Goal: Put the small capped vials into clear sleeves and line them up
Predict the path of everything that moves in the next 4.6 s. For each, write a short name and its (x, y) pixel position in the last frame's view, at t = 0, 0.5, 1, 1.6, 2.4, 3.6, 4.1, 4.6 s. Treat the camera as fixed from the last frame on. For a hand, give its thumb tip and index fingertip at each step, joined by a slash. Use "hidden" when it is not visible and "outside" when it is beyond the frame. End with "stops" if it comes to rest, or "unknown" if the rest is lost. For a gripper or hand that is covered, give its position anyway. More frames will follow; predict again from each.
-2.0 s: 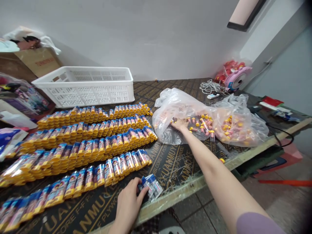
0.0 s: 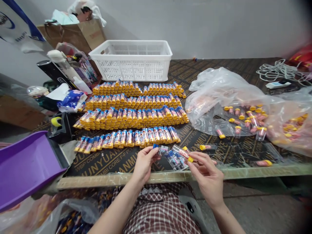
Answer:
yellow-capped vial: (183, 153) (175, 160) (172, 169) (174, 171) (137, 134) (138, 138) stops
yellow-capped vial: (186, 150) (186, 150) (186, 150) (186, 150) (186, 150) (192, 156) (180, 162) (170, 166)
clear sleeve with blue top: (161, 150) (161, 153) (171, 163) (172, 166) (137, 132) (138, 136) stops
clear sleeve with blue top: hidden hidden hidden hidden (171, 158) (169, 154) (167, 153) (167, 158)
left hand: (160, 149)/(158, 150) (156, 146)/(157, 151) (174, 162)/(171, 162) (177, 167)/(174, 166) (147, 131)/(142, 131) (168, 152)/(165, 149) (161, 146)/(160, 149) (170, 155)/(166, 150)
right hand: (190, 163)/(189, 156) (182, 169)/(179, 161) (178, 176)/(178, 152) (179, 182)/(176, 154) (194, 160)/(198, 144) (197, 164)/(195, 157) (187, 173)/(184, 163) (179, 178)/(173, 169)

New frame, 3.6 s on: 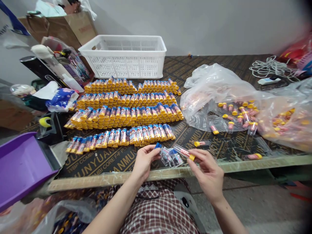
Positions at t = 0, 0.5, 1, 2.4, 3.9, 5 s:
yellow-capped vial: (184, 153) (173, 159) (164, 164) (123, 137) (134, 135) (134, 135)
yellow-capped vial: (202, 144) (202, 144) (202, 144) (198, 145) (195, 148) (177, 156)
clear sleeve with blue top: (163, 151) (161, 150) (161, 155) (123, 135) (134, 133) (134, 133)
left hand: (162, 150)/(159, 147) (155, 144)/(154, 147) (164, 153)/(160, 148) (131, 133)/(125, 133) (161, 155)/(159, 154) (157, 145)/(155, 147)
right hand: (190, 160)/(188, 153) (181, 169)/(178, 160) (173, 175)/(167, 166) (197, 147)/(199, 142) (195, 151)/(194, 144) (184, 167)/(182, 159)

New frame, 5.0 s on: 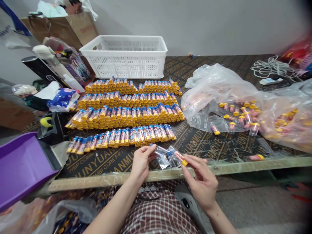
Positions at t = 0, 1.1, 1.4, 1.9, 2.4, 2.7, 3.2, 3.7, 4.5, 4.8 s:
yellow-capped vial: (178, 157) (171, 167) (172, 168) (167, 156) (163, 138) (161, 129) stops
yellow-capped vial: (204, 161) (204, 161) (204, 161) (204, 161) (204, 161) (202, 159) (199, 152) (188, 150) (177, 156) (170, 159)
clear sleeve with blue top: (161, 152) (171, 162) (171, 164) (166, 152) (162, 135) (160, 127) stops
clear sleeve with blue top: hidden hidden hidden hidden (162, 159) (162, 159) (162, 158) (162, 158) (160, 151) (161, 153)
left hand: (158, 146)/(156, 148) (175, 162)/(171, 164) (176, 164)/(172, 167) (171, 149)/(166, 148) (167, 124)/(159, 121) (162, 154)/(158, 154) (159, 156)/(158, 154) (156, 155)/(157, 157) (155, 144)/(153, 148) (154, 144)/(153, 148)
right hand: (185, 168)/(184, 159) (176, 176)/(175, 152) (176, 178)/(175, 153) (177, 170)/(183, 144) (192, 161)/(193, 148) (194, 161)/(194, 155) (194, 154)/(196, 152) (192, 154)/(188, 147) (185, 168)/(183, 160) (178, 171)/(175, 163)

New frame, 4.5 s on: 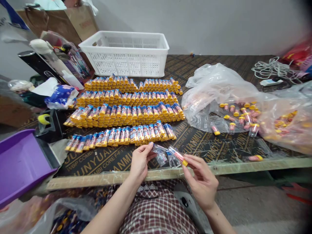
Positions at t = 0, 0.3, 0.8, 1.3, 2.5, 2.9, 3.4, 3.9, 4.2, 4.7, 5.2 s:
yellow-capped vial: (178, 156) (171, 159) (171, 167) (173, 169) (155, 130) (155, 130) (155, 130) (155, 130) hidden hidden hidden
yellow-capped vial: (215, 129) (215, 129) (215, 129) (215, 129) (213, 130) (193, 147) (181, 160) (172, 162) (166, 165) (172, 171) (174, 170)
clear sleeve with blue top: (160, 150) (161, 152) (169, 160) (172, 165) (155, 128) (155, 128) (155, 128) (155, 128) hidden hidden hidden
clear sleeve with blue top: hidden hidden hidden hidden (161, 156) (161, 155) (161, 151) (162, 154) (161, 155) (171, 164) (172, 166)
left hand: (155, 143)/(153, 147) (154, 143)/(153, 147) (173, 160)/(172, 160) (176, 164)/(175, 164) (160, 152)/(156, 151) (158, 152)/(156, 155) (159, 147)/(157, 148) (156, 146)/(156, 149) (164, 152)/(160, 148) (174, 162)/(171, 165) (177, 165)/(173, 168)
right hand: (185, 168)/(184, 159) (179, 171)/(176, 162) (177, 174)/(177, 151) (177, 180)/(177, 153) (212, 134)/(213, 126) (196, 152)/(197, 145) (187, 169)/(185, 161) (179, 173)/(176, 163) (174, 176)/(170, 166) (177, 180)/(175, 153) (177, 182)/(177, 153)

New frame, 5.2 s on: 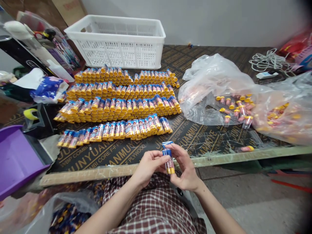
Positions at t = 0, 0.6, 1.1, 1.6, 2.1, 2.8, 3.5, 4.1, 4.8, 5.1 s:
yellow-capped vial: (169, 162) (149, 120) hidden hidden hidden hidden hidden hidden hidden hidden
yellow-capped vial: hidden hidden hidden hidden hidden (184, 150) (182, 150) (178, 152) (159, 156) (159, 161)
yellow-capped vial: hidden hidden hidden hidden hidden (207, 138) (199, 136) stops
yellow-capped vial: hidden hidden hidden hidden (222, 138) (223, 144) stops
clear sleeve with blue top: (168, 158) (146, 119) hidden hidden hidden hidden hidden hidden hidden hidden
clear sleeve with blue top: hidden hidden hidden hidden hidden (171, 150) (169, 150) (156, 146) (150, 148) (155, 153)
left hand: (172, 157)/(169, 160) (150, 119)/(142, 113) (168, 148)/(166, 143) (169, 148)/(166, 144) (168, 148)/(167, 144) (168, 147)/(165, 145) (164, 146)/(164, 146) (154, 143)/(152, 144) (147, 141)/(147, 143) (162, 154)/(160, 149)
right hand: (173, 173)/(172, 146) (179, 160)/(182, 137) (224, 102)/(234, 98) (229, 99)/(233, 98) (217, 117)/(222, 116) (182, 154)/(185, 143) (183, 151)/(177, 148) (184, 160)/(183, 154) (170, 166)/(164, 160) (168, 166)/(167, 149)

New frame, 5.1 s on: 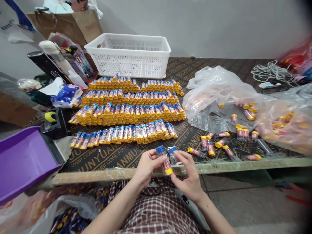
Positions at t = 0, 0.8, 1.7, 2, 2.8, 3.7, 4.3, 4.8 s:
yellow-capped vial: (166, 164) (170, 167) (141, 131) stops
yellow-capped vial: (195, 152) (195, 152) (195, 152) (195, 148) (192, 151) (174, 158) (176, 169) (176, 168)
clear sleeve with blue top: (163, 156) (169, 162) (141, 129) stops
clear sleeve with blue top: hidden hidden (174, 155) (175, 155) (171, 149) (166, 151) (175, 164) (175, 164)
left hand: (169, 157)/(167, 153) (176, 163)/(175, 164) (163, 137)/(160, 141) (171, 150)/(169, 151) (170, 150)/(163, 147) (161, 144)/(161, 147) (180, 165)/(178, 163) (181, 166)/(178, 163)
right hand: (174, 170)/(174, 153) (174, 177)/(173, 151) (190, 156)/(191, 145) (192, 150)/(190, 142) (198, 160)/(196, 154) (183, 170)/(178, 162) (179, 179)/(176, 153) (178, 180)/(177, 153)

